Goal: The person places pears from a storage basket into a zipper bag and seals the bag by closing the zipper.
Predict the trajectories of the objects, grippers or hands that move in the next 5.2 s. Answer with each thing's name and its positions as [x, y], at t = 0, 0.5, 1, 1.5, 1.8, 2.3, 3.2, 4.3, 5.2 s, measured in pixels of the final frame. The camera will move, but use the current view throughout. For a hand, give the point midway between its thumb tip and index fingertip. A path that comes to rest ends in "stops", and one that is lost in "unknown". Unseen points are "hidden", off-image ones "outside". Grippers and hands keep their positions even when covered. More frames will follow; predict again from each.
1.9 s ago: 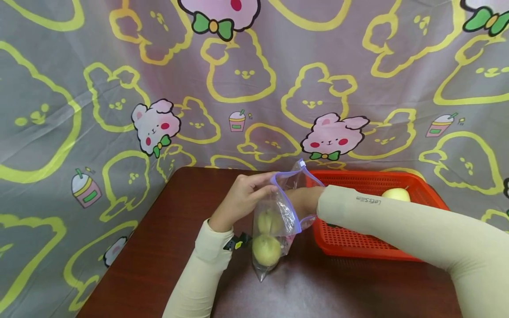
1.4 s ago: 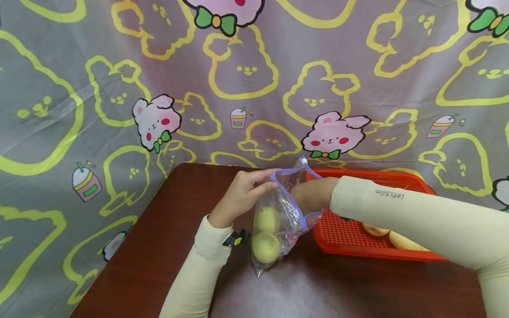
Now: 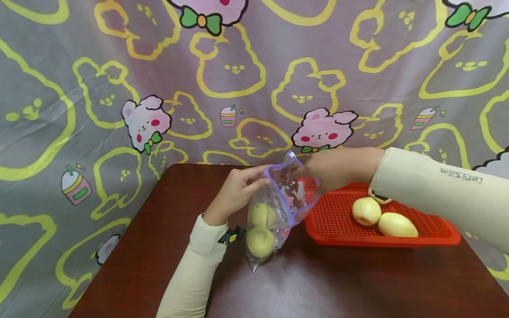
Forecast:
right hand: [304, 190] [325, 184] [339, 186] [349, 190] [354, 190] [365, 192] [366, 206] [372, 209] [363, 207]

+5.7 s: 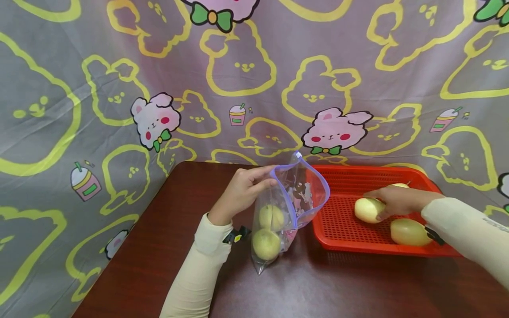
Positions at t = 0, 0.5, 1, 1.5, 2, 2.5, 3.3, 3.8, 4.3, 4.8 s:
yellow pear: [370, 209] [363, 208] [359, 208] [362, 208] [369, 208] [371, 211] [369, 211] [370, 212] [375, 211] [376, 208]
right hand: [369, 210] [360, 207] [355, 208] [360, 204] [366, 208] [367, 210] [366, 211] [367, 212] [371, 211] [372, 208]

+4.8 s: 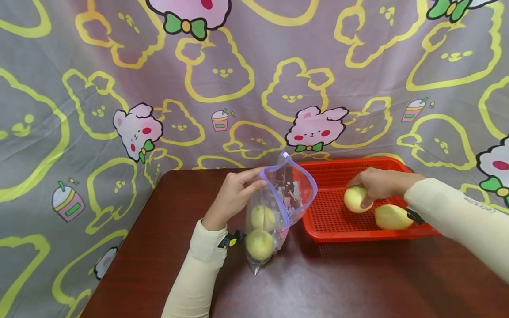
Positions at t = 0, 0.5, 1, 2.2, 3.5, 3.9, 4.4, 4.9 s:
yellow pear: [358, 199] [356, 198] [355, 195] [352, 188] [347, 182] [345, 179] [344, 173] [335, 166]
right hand: [355, 199] [353, 198] [352, 195] [349, 189] [344, 184] [342, 180] [341, 175] [332, 167]

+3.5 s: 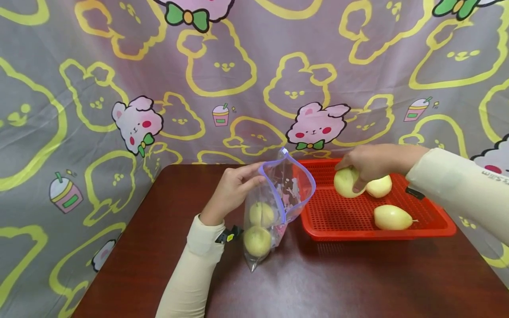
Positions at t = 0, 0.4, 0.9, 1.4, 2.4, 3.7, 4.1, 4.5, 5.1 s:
yellow pear: [348, 182] [346, 178] [345, 173] [337, 165] [317, 161] [297, 169] [294, 175] [291, 180] [287, 188]
right hand: [345, 184] [344, 180] [343, 175] [334, 167] [314, 163] [294, 170] [290, 178] [287, 185] [283, 190]

